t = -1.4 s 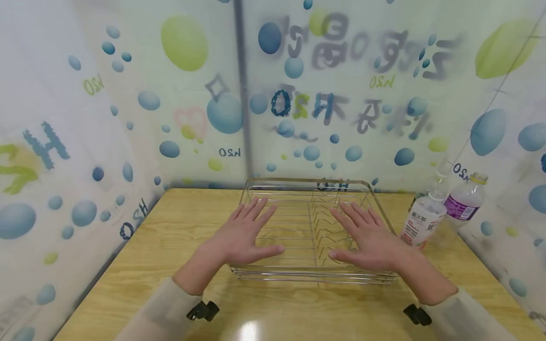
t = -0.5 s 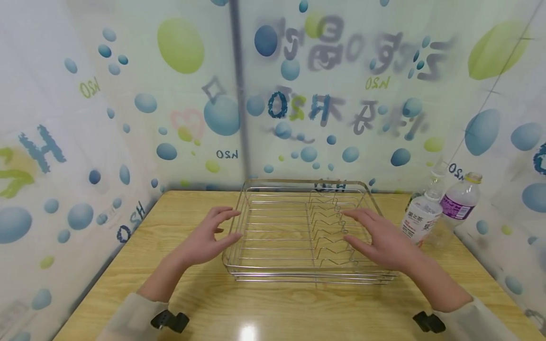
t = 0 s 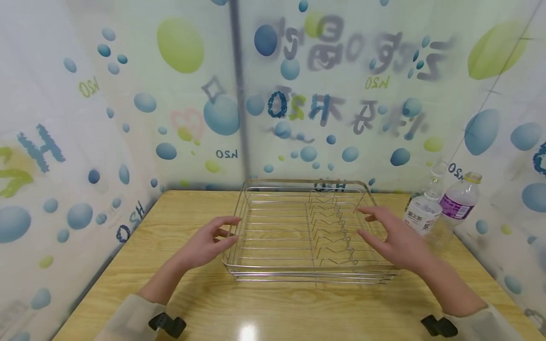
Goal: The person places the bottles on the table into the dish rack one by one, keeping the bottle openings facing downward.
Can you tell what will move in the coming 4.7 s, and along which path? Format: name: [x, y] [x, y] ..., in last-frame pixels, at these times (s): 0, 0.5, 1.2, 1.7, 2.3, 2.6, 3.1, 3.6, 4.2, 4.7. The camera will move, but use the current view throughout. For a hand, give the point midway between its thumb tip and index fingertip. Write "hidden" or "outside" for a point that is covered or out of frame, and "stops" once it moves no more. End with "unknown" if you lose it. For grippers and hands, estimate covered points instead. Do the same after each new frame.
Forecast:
clear bottle with purple label: [451, 211] [451, 211] [451, 211] [452, 210] [467, 206] [466, 201] [429, 199] [368, 203] [329, 212] [311, 223]
left hand: [234, 230] [236, 230] [235, 229] [235, 228] [234, 229] [234, 229] [234, 229] [232, 224] [257, 207] [291, 219]
right hand: [355, 221] [393, 214] [469, 205] [454, 210] [468, 205] [464, 198] [425, 198] [363, 205] [326, 215] [308, 224]

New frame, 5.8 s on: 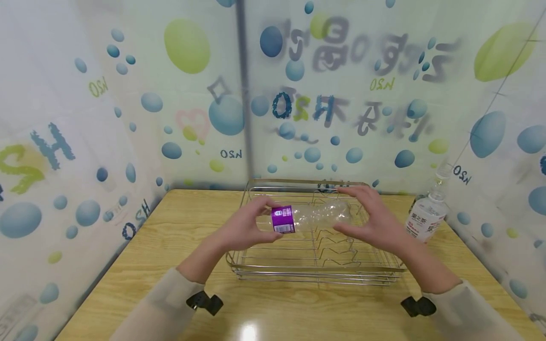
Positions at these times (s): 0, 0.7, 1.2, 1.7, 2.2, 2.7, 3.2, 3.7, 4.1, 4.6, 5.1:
clear bottle with purple label: [301, 217] [306, 211] [307, 206] [303, 200] [303, 200] [301, 201] [307, 197] [307, 196] [304, 188] [293, 170] [283, 168]
left hand: [276, 224] [283, 223] [291, 219] [292, 215] [295, 215] [295, 215] [252, 214] [235, 230] stops
right hand: [331, 208] [329, 194] [323, 185] [316, 187] [302, 202] [300, 202] [305, 199] [304, 196] [301, 187] [290, 167] [280, 163]

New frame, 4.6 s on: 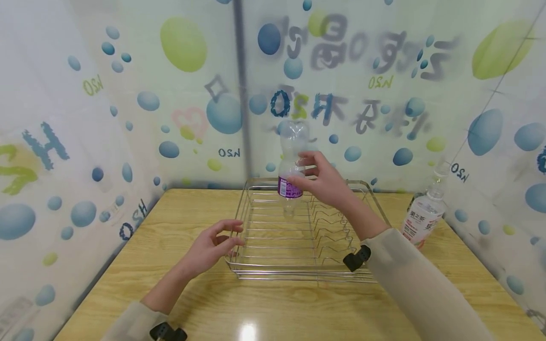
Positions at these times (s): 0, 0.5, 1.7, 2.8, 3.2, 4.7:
clear bottle with purple label: [292, 169] [281, 166] [267, 180] [262, 186] [257, 188] [257, 188]
right hand: [289, 166] [279, 162] [265, 175] [260, 184] [258, 188] [285, 166]

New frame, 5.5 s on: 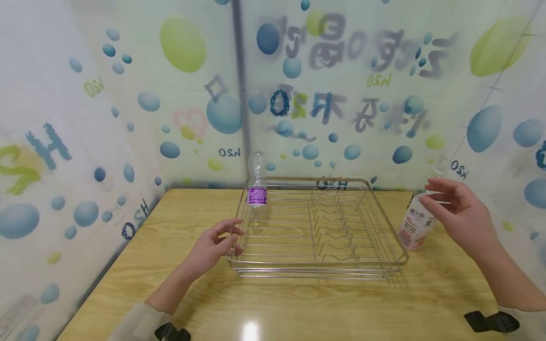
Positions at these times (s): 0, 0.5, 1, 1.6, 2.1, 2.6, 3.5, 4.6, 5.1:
bottle with pink and white label: [418, 221] [418, 221] [421, 217] [420, 217] [408, 193] [355, 186] [318, 210] [303, 214] [302, 210]
left hand: [236, 228] [236, 228] [236, 228] [236, 227] [234, 227] [243, 206] [275, 207] [279, 221] [280, 222]
right hand: [420, 192] [436, 207] [421, 215] [421, 216] [407, 191] [354, 186] [316, 212] [320, 206] [321, 203]

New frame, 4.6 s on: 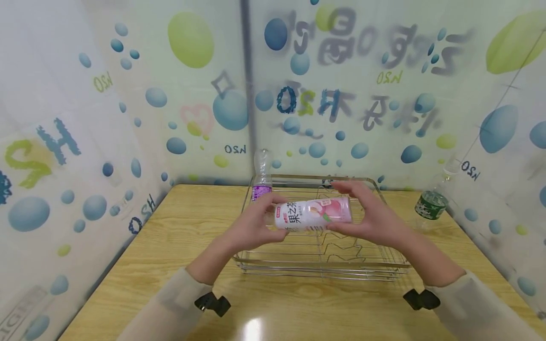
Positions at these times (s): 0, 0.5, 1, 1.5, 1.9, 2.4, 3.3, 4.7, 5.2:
bottle with pink and white label: [308, 213] [307, 209] [312, 205] [307, 199] [307, 201] [310, 201] [314, 194] [284, 165] [280, 176]
left hand: [284, 220] [285, 220] [295, 217] [296, 212] [298, 212] [273, 209] [240, 230] stops
right hand: [326, 206] [327, 202] [320, 190] [312, 191] [307, 195] [310, 196] [314, 186] [284, 156] [281, 167]

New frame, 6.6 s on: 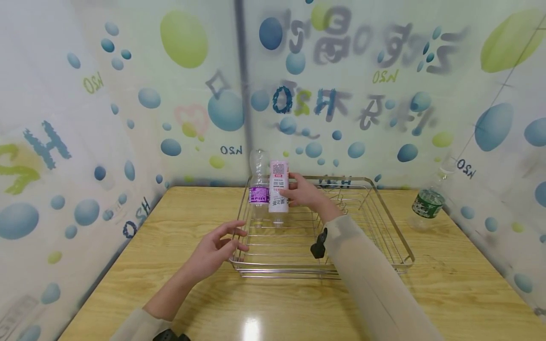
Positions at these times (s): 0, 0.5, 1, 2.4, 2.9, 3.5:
right hand: [279, 182] [279, 182] [286, 169] [370, 184] [408, 206] [449, 196]

